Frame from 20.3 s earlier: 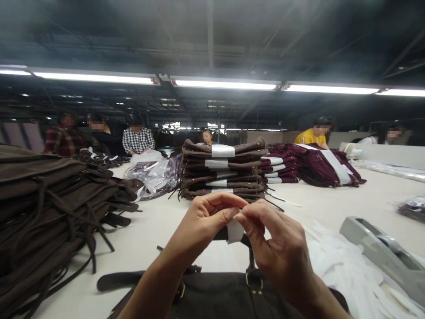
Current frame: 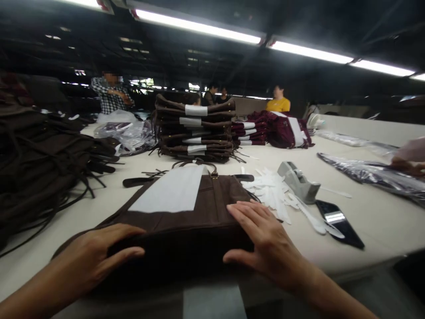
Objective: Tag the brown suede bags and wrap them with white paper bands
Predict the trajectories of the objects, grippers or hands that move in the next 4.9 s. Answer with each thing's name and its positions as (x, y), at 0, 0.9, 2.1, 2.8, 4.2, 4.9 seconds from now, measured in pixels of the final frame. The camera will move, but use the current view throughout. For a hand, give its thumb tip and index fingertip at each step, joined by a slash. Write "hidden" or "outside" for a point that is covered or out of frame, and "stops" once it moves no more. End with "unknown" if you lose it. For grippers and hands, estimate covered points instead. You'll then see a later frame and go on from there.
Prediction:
wide white paper band: (174, 191) (174, 191) (174, 191) (174, 191) (208, 228) (197, 222)
left hand: (134, 249)/(139, 233) (86, 271)/(124, 247) (117, 280)/(155, 260) (129, 281)/(165, 266) (164, 266)/(180, 256) (159, 267)/(177, 244)
right hand: (227, 253)/(229, 209) (254, 246)/(237, 235) (259, 243)/(244, 236) (243, 276)/(230, 247) (210, 236)/(210, 244) (194, 204)/(203, 217)

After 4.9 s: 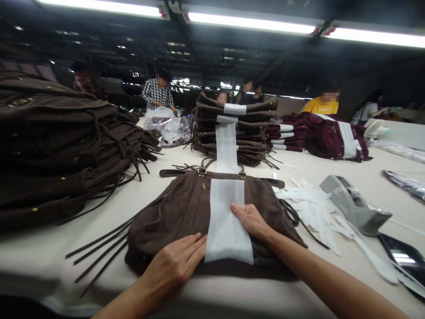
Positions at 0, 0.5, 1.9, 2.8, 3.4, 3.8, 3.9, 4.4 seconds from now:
left hand: (195, 260)/(213, 243) (226, 243)/(222, 236) (216, 215)/(222, 211) (212, 211)/(208, 191) (222, 200)/(217, 194) (224, 199)/(220, 203) (218, 198)/(215, 206) (225, 204)/(219, 210)
right hand: (230, 205)/(235, 219) (234, 209)/(239, 219) (236, 168)/(239, 165) (229, 196)/(227, 197) (228, 225)/(229, 229) unknown

